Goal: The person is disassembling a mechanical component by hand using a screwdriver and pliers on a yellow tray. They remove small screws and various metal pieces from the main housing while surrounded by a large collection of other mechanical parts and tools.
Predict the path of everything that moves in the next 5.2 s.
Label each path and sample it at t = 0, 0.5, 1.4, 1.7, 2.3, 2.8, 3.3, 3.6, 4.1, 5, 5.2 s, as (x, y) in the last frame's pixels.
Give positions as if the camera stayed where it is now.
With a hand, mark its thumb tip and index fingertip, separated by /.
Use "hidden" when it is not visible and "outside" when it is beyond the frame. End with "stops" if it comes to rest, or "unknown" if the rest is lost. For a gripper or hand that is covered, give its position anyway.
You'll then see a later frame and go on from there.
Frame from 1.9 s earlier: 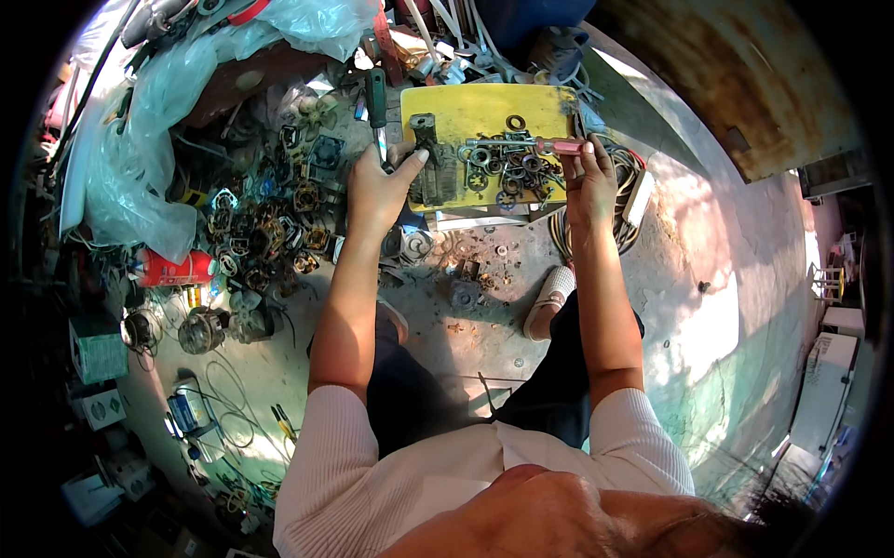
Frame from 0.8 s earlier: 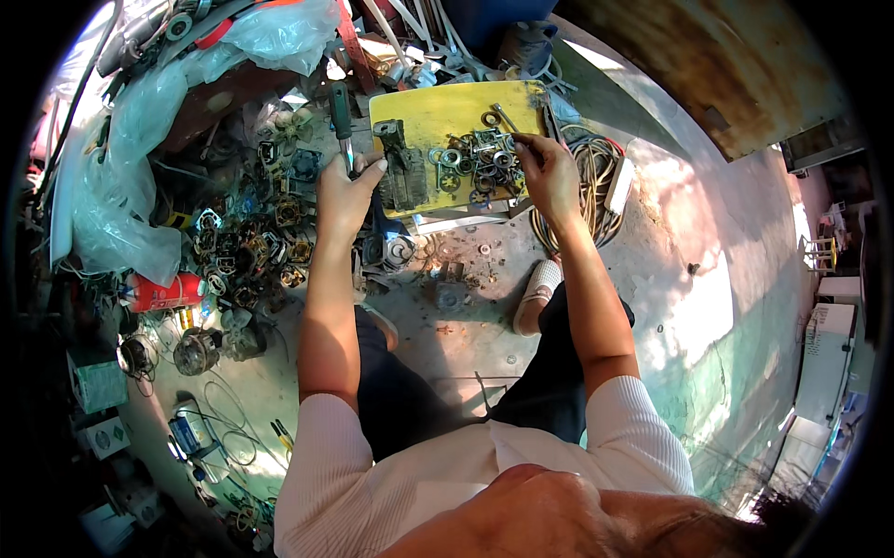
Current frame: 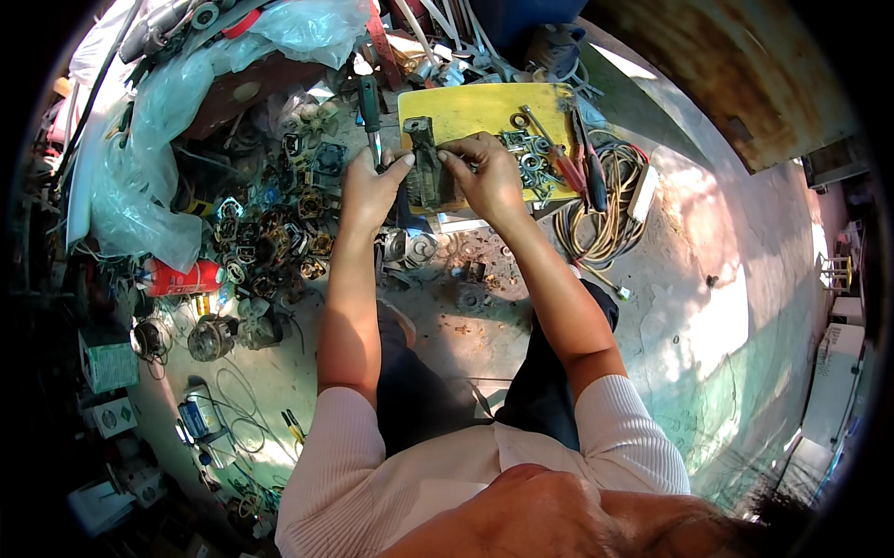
green-handled ratchet wrench: (373, 131) (369, 129) (368, 130) (360, 131) (371, 149) (361, 146) (339, 142) (363, 146) (367, 145) (374, 158) (375, 157)
long thin metal bolt: hidden (443, 147) (442, 149) (453, 153) (474, 173) (509, 138) hidden hidden hidden hidden hidden
left hand: (408, 158)/(398, 159) (411, 153)/(396, 158) (405, 152)/(389, 159) (399, 149)/(385, 158) (428, 166)/(409, 176) (407, 154)/(394, 176) (377, 147)/(375, 162) (393, 153)/(395, 161) (398, 150)/(397, 160) (417, 176)/(404, 180) (423, 179)/(412, 177)
right hand: (445, 158)/(449, 150) (446, 158)/(449, 149) (450, 155)/(454, 150) (459, 154)/(460, 153) (492, 156)/(473, 162) (506, 144)/(512, 151) (476, 159)/(482, 158) (445, 176)/(459, 166) (437, 193)/(456, 170) (458, 191)/(465, 171) (459, 185)/(466, 174)

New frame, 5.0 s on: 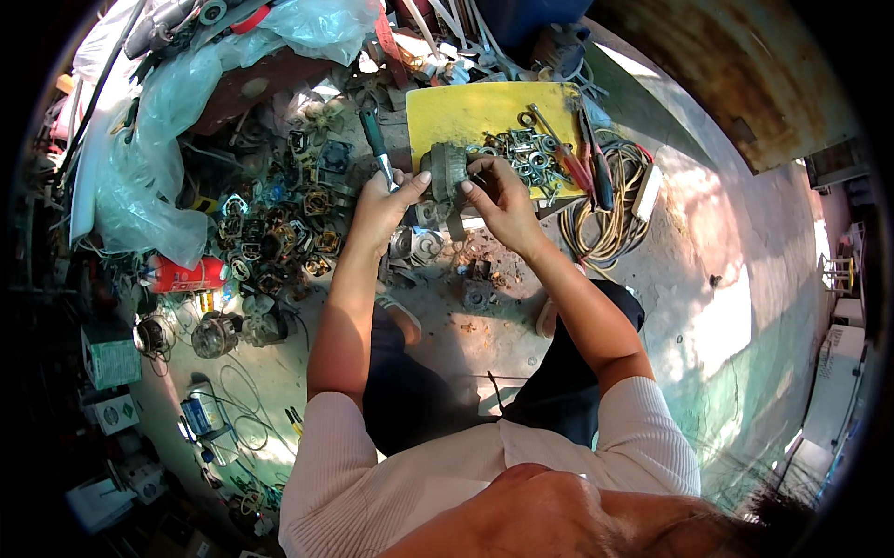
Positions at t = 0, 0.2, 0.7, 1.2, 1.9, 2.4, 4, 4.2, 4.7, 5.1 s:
green-handled ratchet wrench: (381, 155) (382, 155) (384, 154) (381, 154) (481, 163) (508, 202) (501, 169) (501, 166) (496, 150) (494, 178)
left hand: (425, 173)/(411, 177) (431, 176)/(419, 174) (430, 177)/(416, 174) (423, 171)/(413, 172) (446, 169)/(454, 146) (436, 167)/(429, 132) (453, 191)/(450, 137) stops
right hand: (465, 188)/(472, 169) (466, 183)/(473, 172) (462, 197)/(472, 174) (503, 174)/(511, 156) (484, 178)/(483, 133) (512, 228)/(516, 197) (492, 182)/(496, 182) (493, 182)/(497, 184) (496, 172)/(504, 183) (479, 188)/(483, 188)

